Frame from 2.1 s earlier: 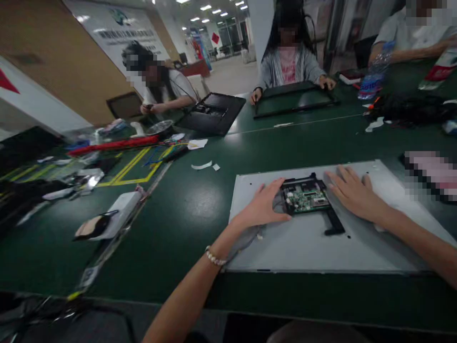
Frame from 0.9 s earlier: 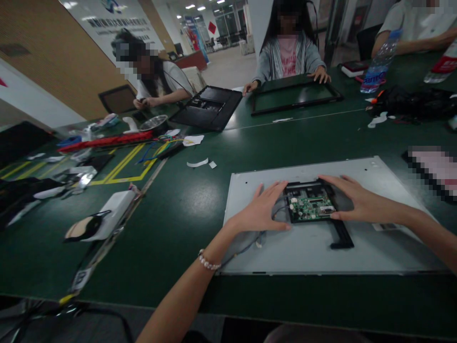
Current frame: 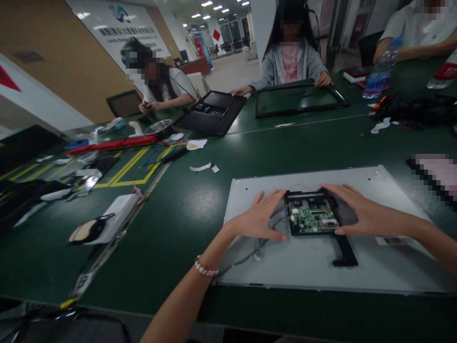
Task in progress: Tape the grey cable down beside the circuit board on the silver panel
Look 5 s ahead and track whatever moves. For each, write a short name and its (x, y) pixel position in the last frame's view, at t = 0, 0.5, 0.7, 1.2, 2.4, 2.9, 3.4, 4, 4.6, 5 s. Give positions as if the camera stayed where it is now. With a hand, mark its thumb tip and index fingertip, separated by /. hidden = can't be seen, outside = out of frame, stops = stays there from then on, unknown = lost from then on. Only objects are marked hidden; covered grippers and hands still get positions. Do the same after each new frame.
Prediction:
long white tape strip: (200, 169) (200, 169) (200, 169) (200, 169) (200, 169) (200, 169) (200, 169) (201, 169) (270, 184) (276, 222)
small white tape piece: (215, 169) (218, 168) (219, 168) hidden hidden (307, 189) stops
left hand: (242, 245)/(242, 193) (184, 180)/(182, 169) (175, 179)/(175, 173) (195, 169)/(196, 172) (265, 198)/(264, 201) (239, 172)/(245, 171) (155, 177)/(146, 172) (151, 176)/(150, 172) (211, 178)/(212, 178) (221, 211)/(225, 204)
right hand: (289, 232)/(275, 190) (291, 235)/(275, 192) (290, 235)/(274, 191) (292, 235)/(278, 189) (290, 234)/(276, 189) (291, 235)/(276, 190) (288, 227)/(276, 190) (288, 223)/(277, 189) (290, 205)/(283, 177) (263, 246)/(243, 224)

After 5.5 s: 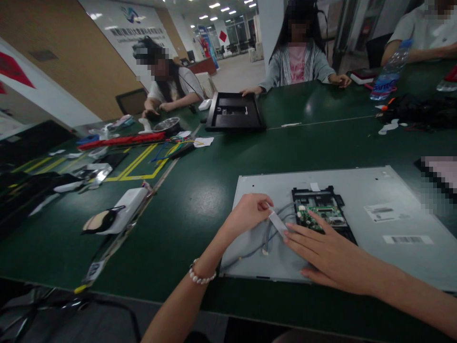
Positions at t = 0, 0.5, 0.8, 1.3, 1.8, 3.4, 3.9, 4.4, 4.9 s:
silver metal panel: (332, 224) (332, 224) (332, 224) (332, 224) (332, 224) (332, 224) (332, 224) (305, 219) (264, 220)
circuit board in black bracket: (319, 212) (319, 212) (319, 212) (319, 212) (319, 212) (319, 212) (319, 212) (293, 207) (257, 204)
long white tape strip: (277, 223) (276, 220) (279, 224) (278, 224) (280, 225) (278, 220) (278, 220) (256, 216) (219, 211)
small white tape piece: (315, 187) (315, 187) (315, 187) (315, 187) (315, 187) (315, 187) (315, 187) (293, 183) (268, 183)
grey cable: (266, 242) (266, 242) (266, 242) (266, 242) (266, 242) (266, 242) (266, 242) (241, 234) (207, 228)
left hand: (224, 214)/(229, 213) (223, 212)/(232, 207) (227, 218)/(233, 221) (232, 230)/(234, 217) (234, 227)/(235, 217) (218, 195)/(223, 192) (216, 201)/(215, 184) (210, 195)/(204, 181) (230, 207)/(220, 186)
right hand: (256, 269)/(237, 247) (251, 274)/(238, 246) (250, 274)/(237, 246) (251, 282)/(239, 252) (253, 282)/(240, 252) unknown

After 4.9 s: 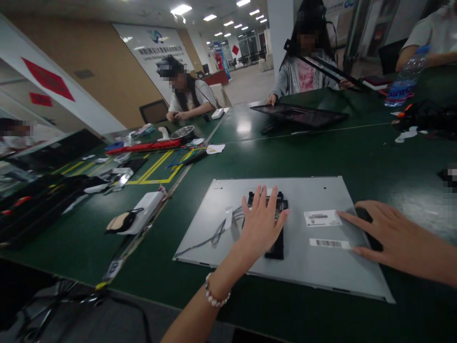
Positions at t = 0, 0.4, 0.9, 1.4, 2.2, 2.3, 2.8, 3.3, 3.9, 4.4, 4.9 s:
silver metal panel: (275, 229) (267, 228) (245, 222) (225, 216) stops
circuit board in black bracket: (268, 212) (249, 213) (237, 208) (218, 203) (214, 190) (213, 190) (212, 185) stops
long white tape strip: (228, 217) (226, 221) (209, 217) (194, 214) (190, 203) (190, 203) (190, 203) (191, 202) (192, 201) (200, 163) (207, 169)
small white tape piece: (279, 190) (263, 189) (245, 187) (226, 186) (223, 178) (223, 177) (220, 172) hidden hidden hidden hidden
grey cable: (216, 234) (211, 232) (195, 226) (179, 220) (182, 207) (181, 207) (181, 203) (182, 202) (182, 202) hidden hidden
left hand: (240, 214)/(230, 193) (247, 221)/(238, 199) (251, 229)/(240, 209) (227, 215)/(219, 202) (188, 193)/(180, 192) (186, 191)/(179, 190) (182, 185)/(176, 183) (170, 187)/(166, 184) (138, 207)/(144, 203) (153, 171)/(153, 168) (154, 176)/(152, 173)
right hand: (308, 251)/(293, 217) (292, 252)/(278, 217) (260, 245)/(252, 215) (229, 236)/(227, 211) stops

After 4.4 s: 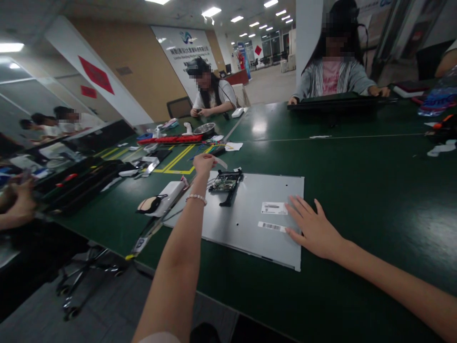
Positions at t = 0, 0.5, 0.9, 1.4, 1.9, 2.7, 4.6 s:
silver metal panel: (241, 211) (241, 211) (241, 211) (249, 218) (258, 224) (262, 227) (350, 242)
circuit board in black bracket: (225, 183) (225, 183) (225, 183) (233, 187) (240, 189) (242, 192) (306, 203)
long white tape strip: (218, 161) (225, 168) (224, 172) stops
grey cable: hidden hidden hidden (213, 190) (214, 197) (213, 201) (263, 226)
left hand: (172, 165)/(172, 162) (172, 170)/(170, 167) (164, 185)/(160, 180) (160, 192)/(162, 191) (162, 191)/(163, 192) (166, 192)/(165, 195) (212, 193)/(204, 200)

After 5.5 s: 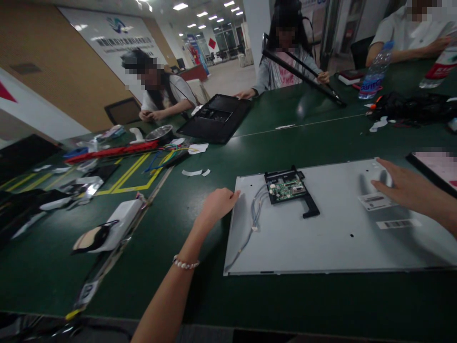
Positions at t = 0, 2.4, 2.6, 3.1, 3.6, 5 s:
silver metal panel: (328, 216) (338, 215) stops
circuit board in black bracket: (286, 188) (297, 188) (297, 188) (297, 188) (297, 188) (318, 194)
grey cable: (254, 221) (265, 223) (265, 223) (265, 223) (265, 223) (268, 239)
left hand: (196, 196)/(189, 210) (203, 198)/(196, 210) (203, 199)/(196, 210) (203, 199)/(197, 210) (204, 194)/(200, 203) (257, 222)/(254, 185)
right hand: (323, 186)/(328, 166) (322, 191)/(325, 178) (320, 190)/(323, 178) (286, 212)/(274, 194) (281, 222)/(271, 212) (290, 209)/(278, 173)

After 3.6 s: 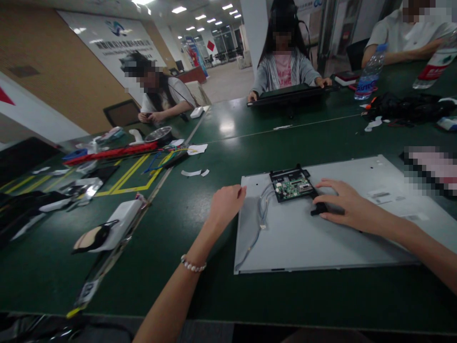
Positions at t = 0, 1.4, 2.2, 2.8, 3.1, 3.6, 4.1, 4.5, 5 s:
circuit board in black bracket: (292, 186) (312, 192) (320, 198) stops
grey cable: (261, 220) (264, 235) (274, 237) (274, 235) stops
left hand: (202, 192)/(198, 202) (253, 219)/(250, 183) (258, 225)/(254, 184) (258, 225)/(253, 185) (259, 226)/(252, 184) (259, 225)/(251, 186) (259, 225)/(251, 185) (257, 225)/(251, 185) (235, 213)/(236, 208)
right hand: (277, 219)/(267, 209) (285, 206)/(273, 172) (296, 211)/(283, 173) (295, 215)/(279, 178) stops

